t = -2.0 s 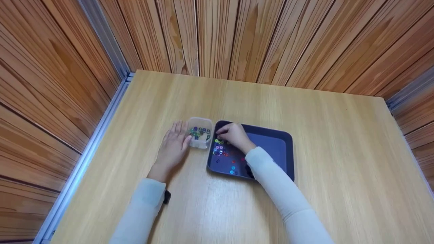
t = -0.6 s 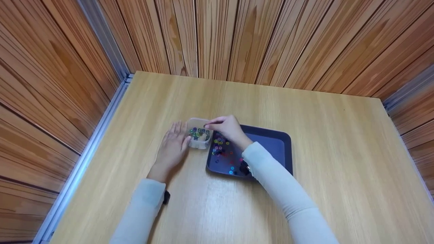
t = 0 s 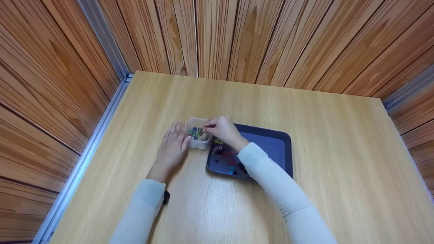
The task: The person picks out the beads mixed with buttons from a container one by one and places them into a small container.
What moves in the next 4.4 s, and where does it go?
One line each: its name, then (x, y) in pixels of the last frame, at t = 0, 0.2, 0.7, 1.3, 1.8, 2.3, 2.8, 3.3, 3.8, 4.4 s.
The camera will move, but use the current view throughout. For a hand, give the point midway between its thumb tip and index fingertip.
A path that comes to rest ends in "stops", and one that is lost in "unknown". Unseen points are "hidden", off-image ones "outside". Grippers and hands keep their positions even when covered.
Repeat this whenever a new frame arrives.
small amber glass bead: hidden hidden hidden hidden hidden (221, 134) (220, 134) (220, 128) (223, 122) (208, 123)
right hand: (206, 128) (209, 127) (219, 124) (226, 126) (227, 128) (225, 131) (223, 133) (224, 127) (227, 121) (211, 123)

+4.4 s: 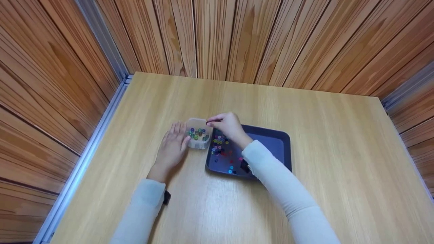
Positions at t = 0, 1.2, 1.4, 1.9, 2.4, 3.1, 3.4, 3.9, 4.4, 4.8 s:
small green glass bead: (218, 131) (218, 131) (218, 131) (218, 131) (218, 131) (218, 131) (218, 131) (216, 131) (212, 122) (205, 127)
right hand: (210, 123) (211, 125) (216, 124) (223, 124) (224, 128) (222, 130) (221, 131) (219, 131) (218, 122) (209, 126)

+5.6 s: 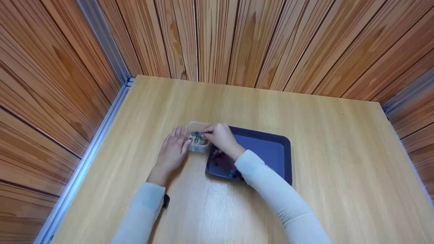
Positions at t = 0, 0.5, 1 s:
right hand: (205, 134) (208, 131) (222, 129)

